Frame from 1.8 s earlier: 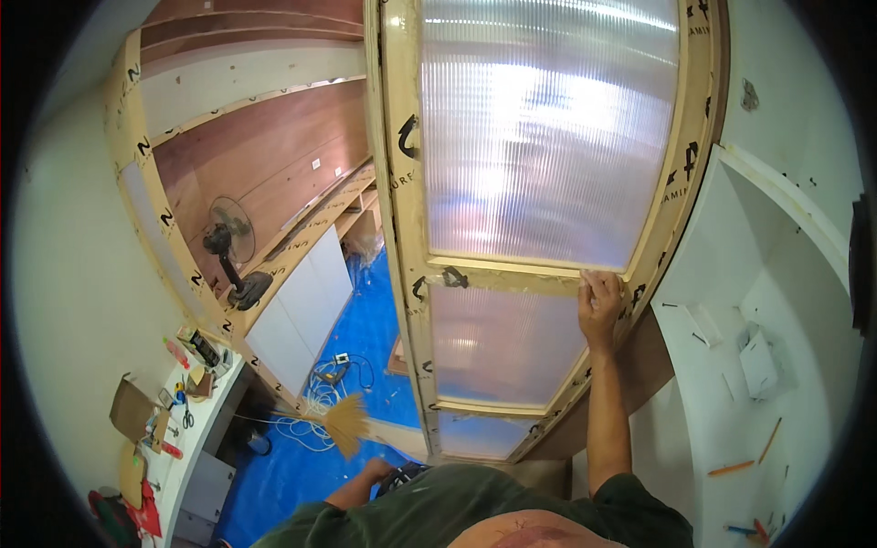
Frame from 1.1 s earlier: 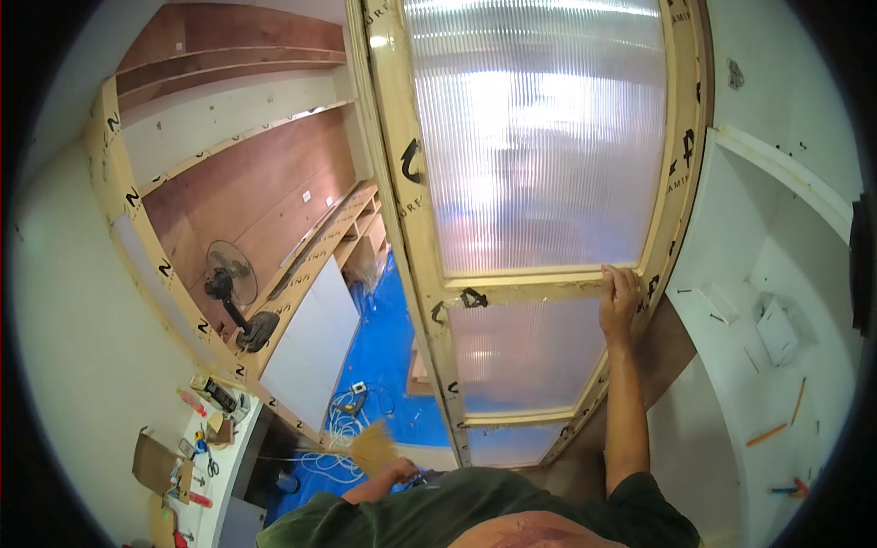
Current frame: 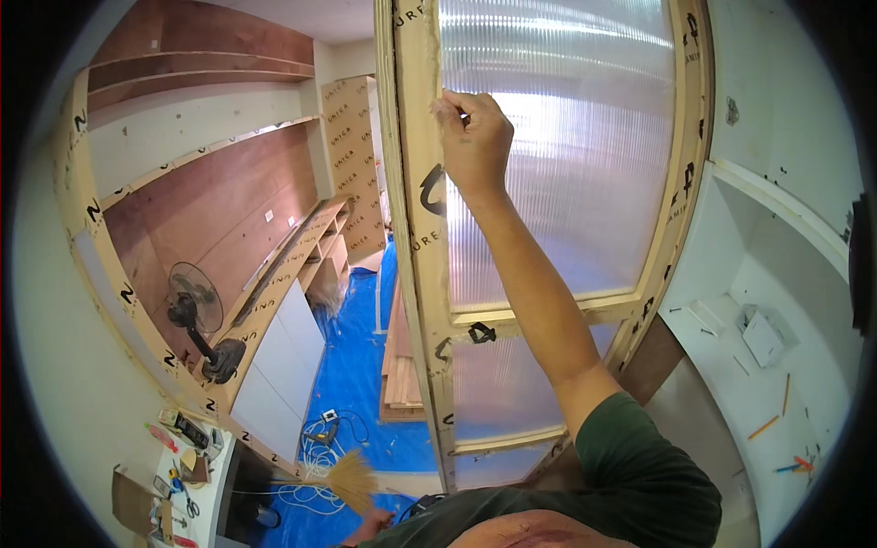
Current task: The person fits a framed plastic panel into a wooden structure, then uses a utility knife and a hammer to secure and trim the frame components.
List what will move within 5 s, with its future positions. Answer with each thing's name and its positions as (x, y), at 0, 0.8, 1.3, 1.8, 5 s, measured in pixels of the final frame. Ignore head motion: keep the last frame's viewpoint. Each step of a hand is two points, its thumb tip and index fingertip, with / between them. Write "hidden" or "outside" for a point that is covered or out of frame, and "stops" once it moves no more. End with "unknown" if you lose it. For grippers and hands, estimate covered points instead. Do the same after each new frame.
left hand: (400, 522)/(391, 526) (408, 503)/(400, 507) (429, 485)/(420, 487) (513, 482)/(501, 482) unknown
right hand: (441, 106)/(445, 96) (496, 281)/(505, 279) (573, 456)/(573, 454) (582, 484)/(583, 475) (634, 303)/(656, 283)

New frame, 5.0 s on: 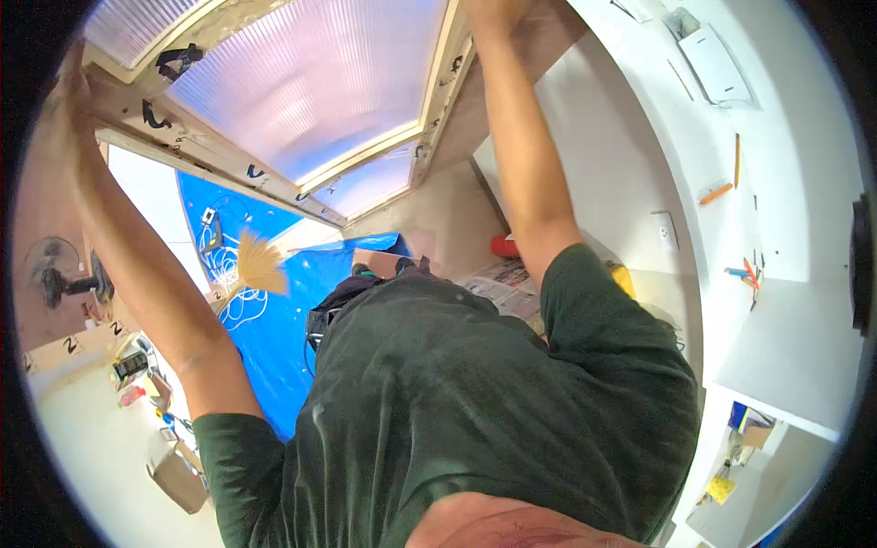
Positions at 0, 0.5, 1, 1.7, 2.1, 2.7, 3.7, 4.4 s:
right hand: outside (394, 103)/(442, 90) (405, 89)/(403, 88) (423, 57)/(453, 36) (442, 30)/(484, 20) outside (460, 11)/outside (440, 28)/(501, 9)

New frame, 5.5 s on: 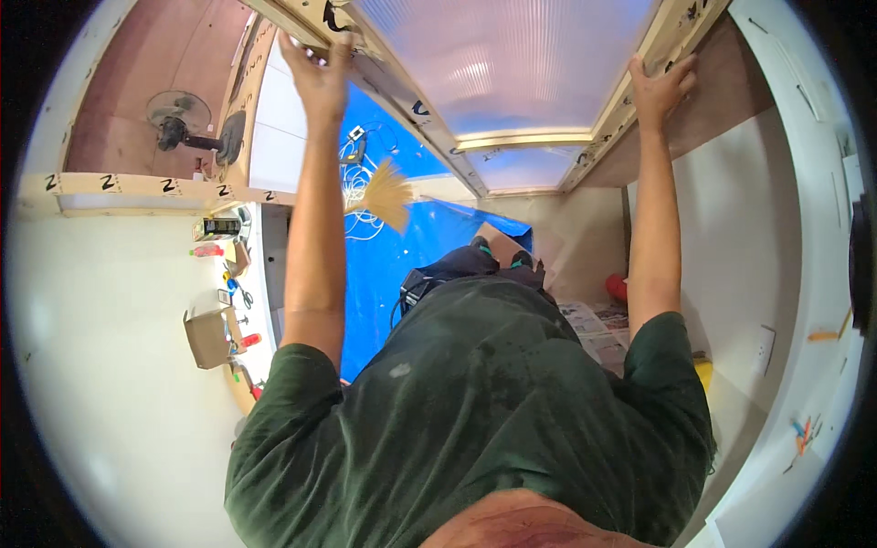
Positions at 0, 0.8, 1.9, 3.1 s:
left hand: (351, 35)/(288, 25) (413, 83)/(354, 84) (401, 225)/(401, 223) (367, 273)/(370, 269)
right hand: (630, 55)/(693, 56) (628, 74)/(674, 71) (529, 244)/(531, 249) (424, 355)/(428, 356)

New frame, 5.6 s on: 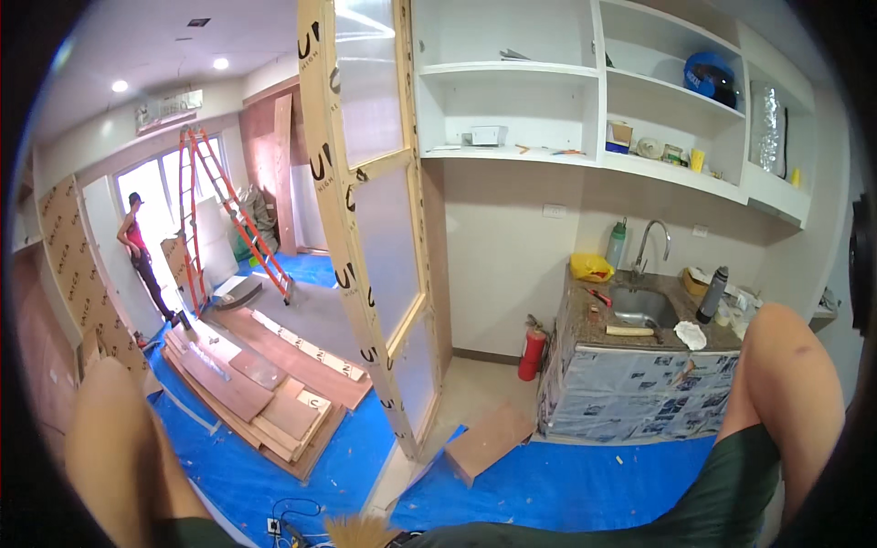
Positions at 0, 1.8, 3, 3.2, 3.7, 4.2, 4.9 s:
claw hammer with wooden handle: (634, 332) (634, 332) (631, 342) (604, 362) (544, 434) (487, 399) (418, 337)
red and black utility knife: (600, 296) (600, 296) (600, 296) (593, 303) (595, 293) (549, 272) (476, 203)
right hand: (758, 271)/(744, 263) (635, 447)/(634, 449) (599, 302)/(598, 295) (592, 304)/(595, 295) (598, 300)/(599, 296) (553, 279)/(547, 273) (494, 230)/(465, 204)

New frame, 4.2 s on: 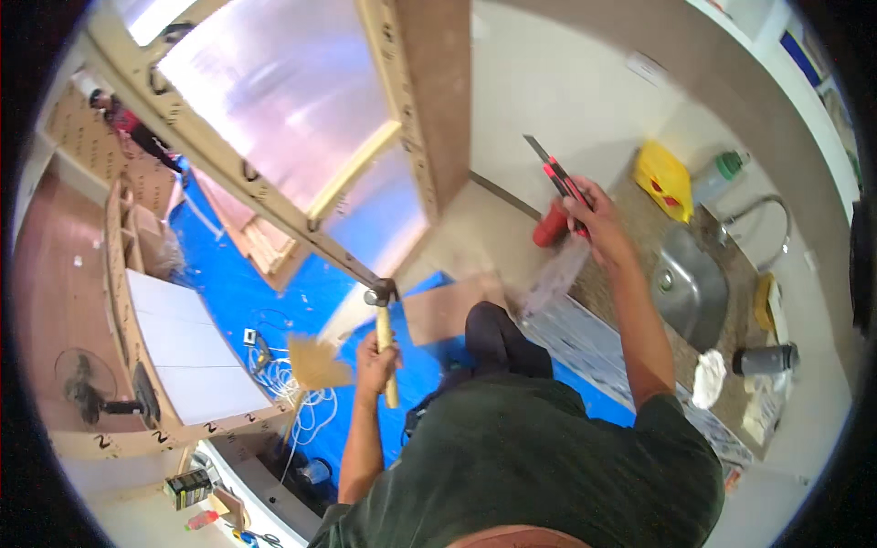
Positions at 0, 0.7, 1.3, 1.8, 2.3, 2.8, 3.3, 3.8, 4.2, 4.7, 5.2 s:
claw hammer with wooden handle: (385, 333) (262, 271) (58, 141) (93, 264) (81, 268) (80, 200) (89, 200) (115, 222) (132, 253) (146, 271) (170, 293)
red and black utility knife: (565, 186) (345, 13) hidden hidden hidden hidden hidden hidden hidden hidden hidden
left hand: (395, 348)/(394, 338) (286, 278)/(277, 271) (94, 111)/(88, 127) (117, 248)/(111, 257) (108, 255)/(100, 262) (111, 185)/(101, 194) (123, 187)/(112, 196) (147, 203)/(134, 214) (161, 232)/(148, 242) (171, 255)/(161, 264) (193, 277)/(182, 282)
right hand: (566, 200)/(568, 178) (395, 96)/(361, 26) outside unknown

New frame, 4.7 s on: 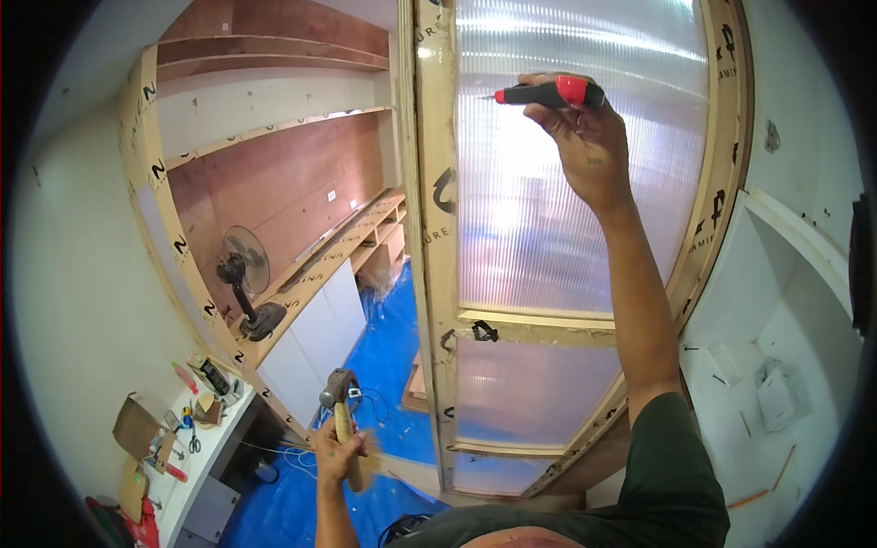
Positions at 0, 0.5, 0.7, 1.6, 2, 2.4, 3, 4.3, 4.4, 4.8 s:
claw hammer with wooden handle: (343, 419) (343, 428) (345, 427) (347, 416) (339, 412) (340, 427) (354, 443) (294, 371) (266, 280) (273, 172)
red and black utility knife: (548, 93) (549, 69) (556, 71) (547, 60) (521, 34) (522, 38) (503, 23) (418, 51) (413, 59) (393, 186)
left hand: (362, 435)/(354, 427) (360, 442)/(353, 433) (360, 441)/(355, 434) (361, 431)/(355, 422) (356, 428)/(348, 420) (358, 444)/(350, 434) (372, 457)/(364, 447) (331, 388)/(318, 372) (328, 296)/(304, 263) (348, 193)/(319, 196)
right hand: (529, 112)/(536, 82) (528, 87)/(533, 62) (536, 90)/(541, 65) (528, 78)/(535, 50) (502, 57)/(505, 34) (503, 62)/(505, 36) (487, 47)/(486, 17) (427, 65)/(438, 43) (423, 69)/(434, 48) (403, 186)/(390, 171)

